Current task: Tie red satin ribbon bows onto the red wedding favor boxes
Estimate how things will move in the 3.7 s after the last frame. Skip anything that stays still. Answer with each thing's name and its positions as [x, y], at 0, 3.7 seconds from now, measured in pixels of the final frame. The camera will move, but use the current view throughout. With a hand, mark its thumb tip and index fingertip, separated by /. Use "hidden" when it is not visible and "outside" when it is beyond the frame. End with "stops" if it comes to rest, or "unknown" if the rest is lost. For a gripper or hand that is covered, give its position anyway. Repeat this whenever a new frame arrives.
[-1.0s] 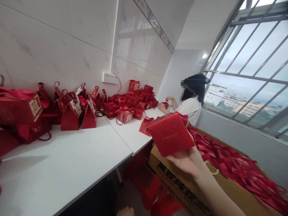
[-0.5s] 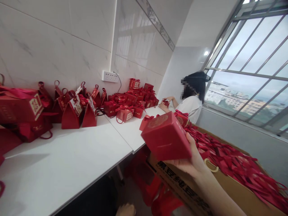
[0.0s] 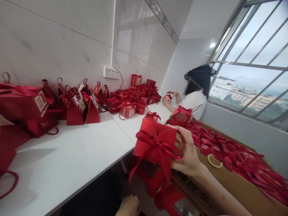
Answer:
red favor box with gold emblem and tied bow: [156, 143] [160, 147]
left hand: [143, 206]/[141, 206] [111, 148]/[113, 150]
right hand: [161, 159]/[178, 129] [175, 144]/[162, 134]

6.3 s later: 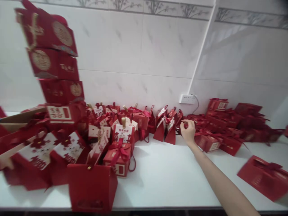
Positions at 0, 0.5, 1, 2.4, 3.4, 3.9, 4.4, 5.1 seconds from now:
red favor box with cord handles: hidden [187, 129] [178, 154] [182, 190] stops
red satin ribbon: hidden hidden [178, 141] [179, 161] [176, 168] [175, 170] stops
right hand: [183, 123]/[181, 121] [184, 127]/[193, 123] [183, 161]/[182, 136] [204, 126]/[202, 129] [198, 152]/[198, 158] [179, 175]/[190, 175] [182, 169]/[182, 168] [182, 166]/[194, 173]

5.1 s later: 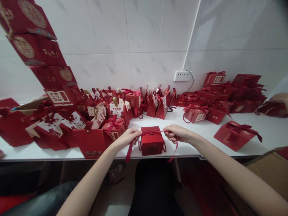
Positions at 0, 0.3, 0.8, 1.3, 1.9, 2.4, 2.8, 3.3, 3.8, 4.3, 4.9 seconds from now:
red satin ribbon: [152, 133] [151, 133] [152, 133] [149, 131] [148, 128] [148, 126] [148, 128] stops
left hand: [144, 132]/[137, 137] [143, 132]/[138, 138] [143, 133]/[138, 138] [146, 130]/[140, 135] [145, 129]/[144, 134] [149, 123]/[152, 123] [147, 127]/[147, 129] [151, 127]/[152, 132] [149, 128]/[151, 128] [148, 129]/[151, 123] [148, 130]/[152, 124]
right hand: [160, 130]/[168, 134] [159, 132]/[164, 138] [163, 132]/[168, 140] [151, 126]/[150, 131] [151, 128]/[149, 124] [150, 131]/[148, 133] [150, 128]/[148, 129] [152, 128]/[150, 128] [152, 129]/[151, 127] [155, 129]/[153, 129] [152, 131]/[151, 131]

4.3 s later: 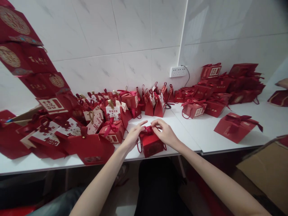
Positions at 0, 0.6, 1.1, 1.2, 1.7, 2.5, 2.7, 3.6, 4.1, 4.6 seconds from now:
red favor box with cord handles: [152, 143] [152, 143] [152, 143] [152, 143] [154, 143] [156, 147] [155, 144] [153, 129] stops
red satin ribbon: [148, 130] [148, 129] [148, 129] [149, 129] [150, 131] [156, 135] [153, 132] [151, 121] stops
left hand: [146, 129]/[149, 123] [146, 130]/[149, 123] [143, 129]/[146, 132] [143, 130]/[144, 132] [141, 133]/[143, 134] [154, 138]/[151, 136] [153, 133]/[154, 134] [150, 120]/[152, 119] stops
right hand: [153, 128]/[151, 128] [150, 131]/[149, 130] [154, 128]/[153, 132] [155, 129]/[154, 131] [155, 130]/[156, 131] [164, 128]/[164, 129] [156, 132]/[154, 134] [153, 118]/[154, 121] stops

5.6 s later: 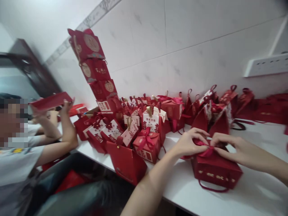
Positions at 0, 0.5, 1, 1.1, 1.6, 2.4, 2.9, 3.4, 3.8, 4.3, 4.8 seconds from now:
red favor box with cord handles: [216, 168] [202, 152] [219, 167] [216, 166] [218, 168] [214, 166] [218, 168] [215, 167] [215, 166] [214, 165] [213, 164]
red satin ribbon: [208, 150] [203, 146] [209, 150] [209, 146] [208, 148] [205, 144] [208, 144] [204, 143] [206, 142] [207, 140] [210, 135]
left hand: [211, 148]/[207, 149] [212, 153]/[208, 150] [211, 152]/[207, 150] [209, 149]/[207, 148] [207, 146]/[209, 148] [203, 145]/[207, 147] [203, 144]/[206, 146] [205, 143]/[205, 145] [204, 142]/[204, 143] [202, 142]/[200, 143] [201, 143]/[198, 142]

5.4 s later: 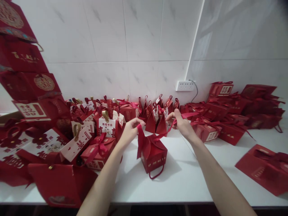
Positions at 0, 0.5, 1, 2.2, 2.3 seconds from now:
red satin ribbon: [158, 136] [152, 115] [154, 106] [151, 102] [150, 102]
left hand: [146, 124]/[144, 127] [145, 94]/[143, 99] [146, 95]/[146, 98] [154, 99]/[153, 111] [153, 98]/[153, 110]
right hand: [173, 108]/[166, 121] [155, 116]/[150, 110] [152, 104]/[154, 111] [150, 105]/[155, 101] [150, 103]/[155, 102]

